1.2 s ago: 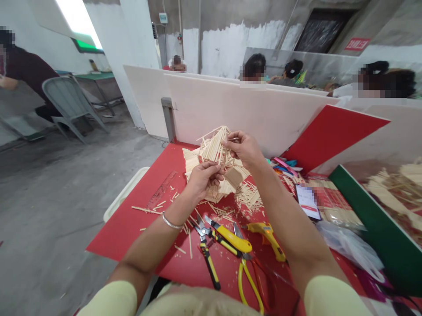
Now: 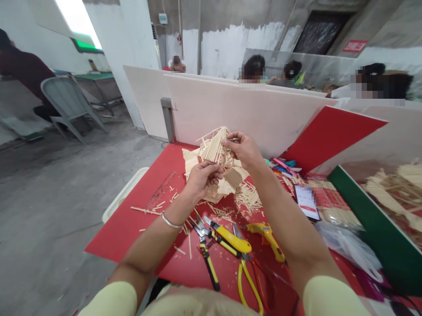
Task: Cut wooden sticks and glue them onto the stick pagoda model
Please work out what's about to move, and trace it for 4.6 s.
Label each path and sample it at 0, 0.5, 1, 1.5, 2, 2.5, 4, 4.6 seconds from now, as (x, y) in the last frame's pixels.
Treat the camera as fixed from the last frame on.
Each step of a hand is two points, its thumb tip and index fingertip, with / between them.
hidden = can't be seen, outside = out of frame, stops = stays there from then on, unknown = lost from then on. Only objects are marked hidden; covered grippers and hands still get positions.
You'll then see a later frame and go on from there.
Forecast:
short wooden stick: (221, 153) (220, 152) (220, 152) (220, 153) (219, 153) (220, 153) (212, 231) (191, 231)
yellow utility knife: (229, 236) (229, 236) (229, 236) (229, 236) (229, 236) (229, 236) (229, 236) (219, 229)
left hand: (220, 166)/(219, 166) (219, 165)/(218, 166) (218, 164)/(218, 165) (219, 164)/(217, 165) (219, 165)/(217, 166) (219, 165)/(217, 165) (216, 227)/(216, 227) (193, 228)/(198, 229)
right hand: (221, 141)/(228, 139) (221, 142)/(228, 139) (222, 141)/(228, 139) (221, 142)/(227, 139) (221, 142)/(227, 140) (221, 142)/(227, 140) (224, 265)/(223, 253) (226, 237)/(226, 225)

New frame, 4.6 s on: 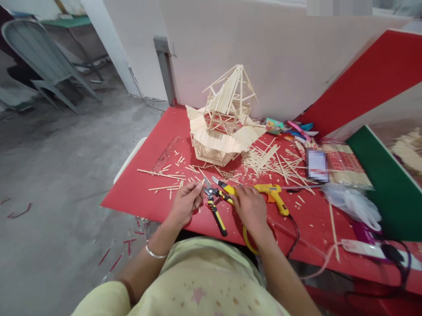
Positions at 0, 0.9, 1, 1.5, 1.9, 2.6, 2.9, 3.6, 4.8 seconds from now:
short wooden stick: (200, 188) (199, 202) (199, 202) (196, 204) (196, 210) (193, 201) (193, 210) (199, 206) (189, 202)
yellow utility knife: (228, 188) (221, 211) (222, 213) (220, 214) (222, 219) (224, 213) (220, 214) (223, 214) (231, 208)
left hand: (202, 185)/(207, 187) (210, 198)/(212, 208) (210, 199)/(211, 210) (206, 203)/(207, 212) (200, 212)/(197, 224) (193, 198)/(197, 202) (199, 197)/(200, 203) (206, 201)/(208, 203) (187, 202)/(191, 207)
right hand: (235, 195)/(234, 185) (226, 223)/(227, 206) (226, 224)/(226, 207) (222, 223)/(223, 208) (223, 228)/(228, 214) (225, 220)/(224, 210) (221, 222)/(221, 213) (223, 223)/(223, 213) (233, 218)/(233, 212)

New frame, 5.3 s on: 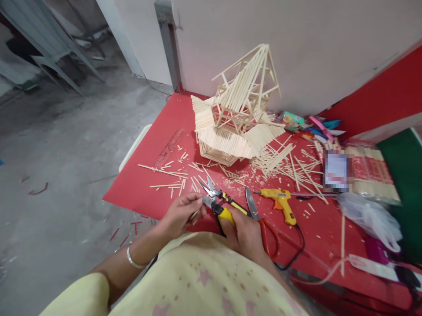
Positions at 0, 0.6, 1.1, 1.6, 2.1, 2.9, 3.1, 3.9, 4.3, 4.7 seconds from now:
short wooden stick: (196, 212) (202, 208) (205, 195) (229, 164) (237, 167) (249, 129) (261, 118) (255, 93) stops
yellow utility knife: (223, 212) (225, 213) (241, 200) (230, 191) (246, 200) stops
left hand: (204, 199)/(204, 207) (208, 200)/(209, 205) (210, 195)/(210, 195) (234, 167)/(235, 164) (248, 152)/(243, 149) (260, 113)/(254, 116) (263, 109)/(256, 115) (259, 108)/(247, 112) (257, 111)/(247, 114) (255, 113)/(246, 116)
right hand: (225, 221)/(225, 209) (228, 222)/(227, 211) (239, 210)/(245, 198) (231, 196)/(234, 185) (238, 179)/(232, 176) (255, 128)/(245, 128) (277, 104)/(282, 102) (260, 69)/(274, 70) (259, 67)/(273, 65) (259, 67)/(271, 62)

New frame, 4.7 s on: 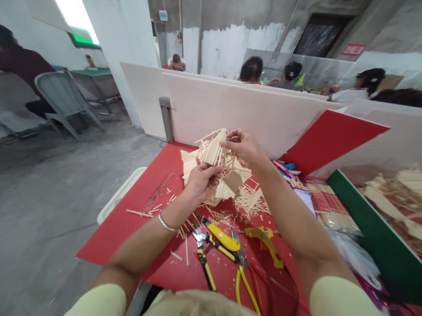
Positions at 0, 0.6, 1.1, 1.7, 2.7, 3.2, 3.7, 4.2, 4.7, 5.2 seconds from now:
short wooden stick: (220, 154) (221, 155) (220, 155) (221, 156) (220, 155) (221, 155) (222, 156) (226, 173) (212, 215) (195, 235)
left hand: (222, 168)/(218, 168) (222, 168)/(219, 168) (224, 170)/(218, 168) (225, 169)/(218, 167) (224, 169)/(220, 168) (224, 170)/(219, 167) (224, 171)/(219, 168) (225, 192)/(222, 186) (216, 225)/(213, 221) (199, 233)/(203, 231)
right hand: (221, 142)/(228, 139) (221, 142)/(228, 139) (221, 143)/(228, 140) (220, 142)/(228, 140) (221, 143)/(228, 139) (221, 142)/(229, 139) (222, 144)/(229, 141) (230, 159)/(228, 159) (221, 219)/(215, 207) (218, 276)/(219, 259)

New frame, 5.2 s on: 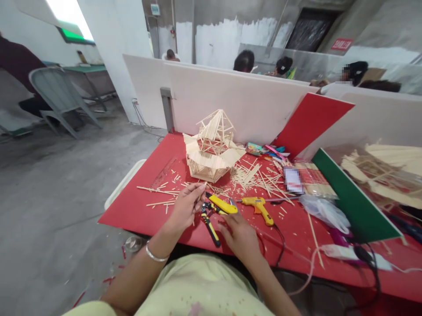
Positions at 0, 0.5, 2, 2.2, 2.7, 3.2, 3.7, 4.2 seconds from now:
short wooden stick: (201, 190) (191, 192) (196, 192) (192, 198) (196, 194) (199, 181) (212, 172) (213, 171)
yellow utility knife: (222, 204) (222, 204) (222, 204) (222, 204) (222, 204) (216, 192) (236, 183) (234, 179)
black and yellow snips: (209, 216) (206, 214) (217, 208) (212, 215) (210, 210) (213, 211) stops
left hand: (204, 187)/(207, 189) (194, 185)/(196, 185) (203, 191)/(204, 197) (199, 198)/(201, 202) (197, 190)/(199, 188) (201, 180)/(204, 179) (217, 172)/(219, 168) (221, 169)/(224, 172)
right hand: (221, 226)/(220, 216) (208, 226)/(215, 206) (217, 219)/(216, 200) (215, 227)/(211, 213) (209, 216)/(218, 200) (216, 195)/(219, 193) (238, 193)/(238, 176) (237, 188)/(237, 171)

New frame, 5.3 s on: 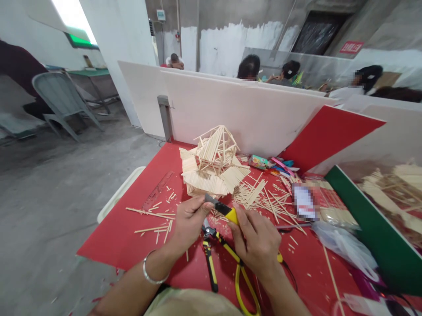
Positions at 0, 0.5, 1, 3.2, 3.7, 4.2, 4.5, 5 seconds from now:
yellow utility knife: (229, 213) (245, 206) (230, 211) (230, 213) (224, 217) (224, 220) (225, 220) (228, 219)
left hand: (211, 204)/(214, 210) (211, 206)/(213, 203) (213, 201)/(217, 197) unknown
right hand: (233, 224)/(236, 205) (245, 219)/(249, 201) (233, 222)/(233, 203) (232, 223)/(233, 205) (229, 227)/(229, 208) (228, 230)/(229, 212) (228, 230)/(230, 213) (231, 227)/(234, 211)

